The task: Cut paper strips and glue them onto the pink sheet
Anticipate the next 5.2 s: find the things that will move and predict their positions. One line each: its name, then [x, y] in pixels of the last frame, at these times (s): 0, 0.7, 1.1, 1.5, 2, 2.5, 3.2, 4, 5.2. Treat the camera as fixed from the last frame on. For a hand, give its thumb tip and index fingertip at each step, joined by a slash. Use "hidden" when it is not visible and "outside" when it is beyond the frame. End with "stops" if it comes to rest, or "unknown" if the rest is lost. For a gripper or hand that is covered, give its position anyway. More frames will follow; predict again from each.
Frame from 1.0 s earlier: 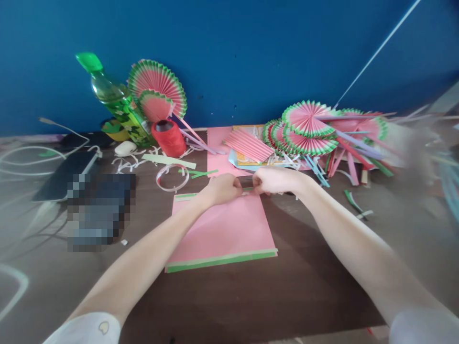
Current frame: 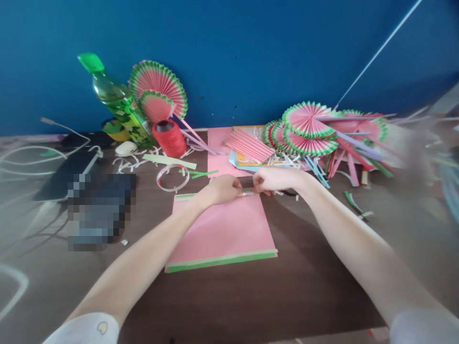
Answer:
short white tape piece: [248, 193] [247, 188] [246, 184] stops
left hand: [241, 193]/[240, 197] [238, 187]/[239, 192] [239, 183]/[236, 188] [251, 184]/[242, 186] [248, 184]/[241, 185] [249, 184]/[242, 187] [247, 188]/[240, 187] stops
right hand: [258, 192]/[264, 194] [259, 191]/[255, 197] [260, 186]/[256, 193] [258, 186]/[255, 193] [259, 186]/[254, 193] [257, 186]/[256, 194] [258, 188]/[253, 195] [259, 188]/[254, 195] [257, 184]/[263, 191]

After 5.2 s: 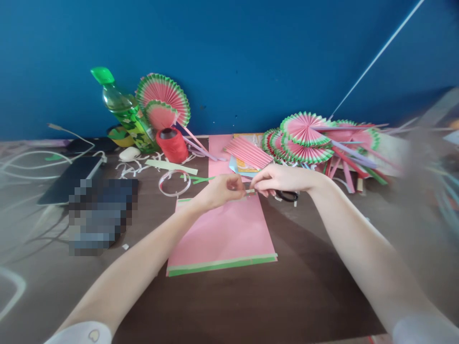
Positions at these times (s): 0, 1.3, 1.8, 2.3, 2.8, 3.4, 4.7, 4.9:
white double-sided tape roll: [174, 183] [174, 183] [174, 183] [174, 183] [174, 183] [174, 183] [177, 171] [178, 169]
right hand: [256, 190]/[262, 197] [259, 198]/[260, 203] [259, 198]/[259, 203] [260, 199]/[258, 203] [258, 200]/[265, 203] [251, 197]/[266, 199] [252, 199]/[257, 194] [250, 191]/[255, 191]

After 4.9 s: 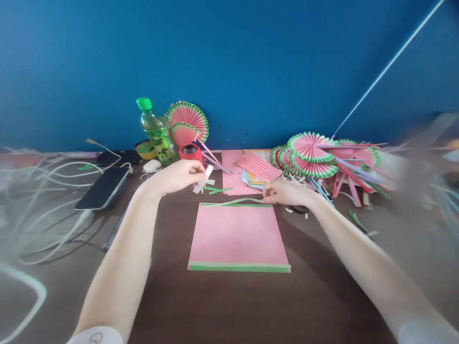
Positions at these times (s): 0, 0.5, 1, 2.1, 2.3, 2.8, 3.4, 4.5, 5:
white double-sided tape roll: [203, 180] [213, 179] [215, 171] [226, 175] [231, 178] [228, 179] [227, 182] [218, 176] [216, 176]
black-handled scissors: [296, 207] [296, 207] [296, 207] [296, 207] [296, 207] [296, 207] [296, 207] [295, 202] [293, 196]
left hand: [206, 178]/[203, 183] [219, 176]/[212, 185] [217, 178]/[219, 182] [231, 189]/[238, 177] [238, 192]/[240, 186] [240, 191]/[239, 188] [233, 186]/[235, 179] [222, 176]/[221, 174] [221, 175]/[219, 175]
right hand: [264, 201]/[269, 201] [258, 185]/[259, 190] [251, 184]/[251, 189] [275, 174]/[267, 173] [260, 172]/[248, 170] [241, 181]/[232, 180] [247, 176]/[248, 177] [298, 199]/[284, 190] [303, 200]/[287, 196]

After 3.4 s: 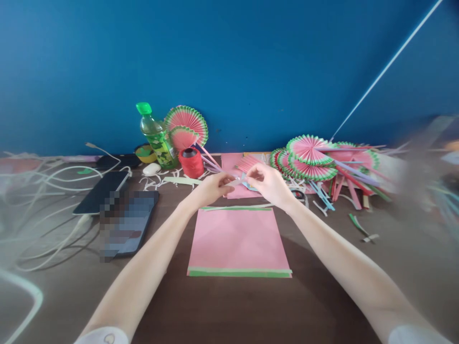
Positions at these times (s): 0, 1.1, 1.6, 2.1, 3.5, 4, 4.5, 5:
white double-sided tape roll: [227, 185] [218, 179] [216, 179] [218, 181] [218, 188] stops
black-handled scissors: [296, 202] [295, 205] [293, 199] hidden [264, 190] stops
left hand: [233, 190]/[235, 182] [222, 179]/[221, 178] [221, 179]/[219, 179] [221, 182]/[222, 180] stops
right hand: [247, 180]/[248, 181] [298, 202]/[284, 193] [304, 203]/[287, 199] unknown

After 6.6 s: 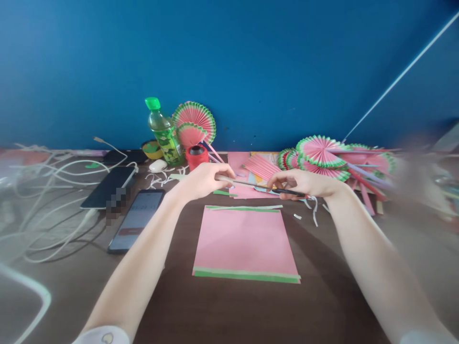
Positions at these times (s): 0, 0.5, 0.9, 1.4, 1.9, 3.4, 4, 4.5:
white double-sided tape roll: [227, 187] [227, 187] [222, 181] [230, 178] [232, 181] [236, 189] [236, 189] [231, 185]
black-handled scissors: [273, 189] [279, 192] [290, 190] [286, 189] [276, 192] [269, 188] [271, 189] [283, 189]
left hand: [232, 185]/[232, 182] [235, 188]/[237, 185] [226, 180]/[228, 178] [235, 174]/[235, 170] [239, 178]/[233, 168] [249, 182]/[233, 176] [248, 182]/[234, 177] [242, 179]/[233, 172]
right hand: [276, 196]/[269, 192] [281, 198]/[276, 196] [285, 198]/[285, 195] [284, 193]/[282, 190] [270, 198]/[268, 191] [269, 190]/[264, 191] [271, 191]/[265, 191] [280, 198]/[275, 191]

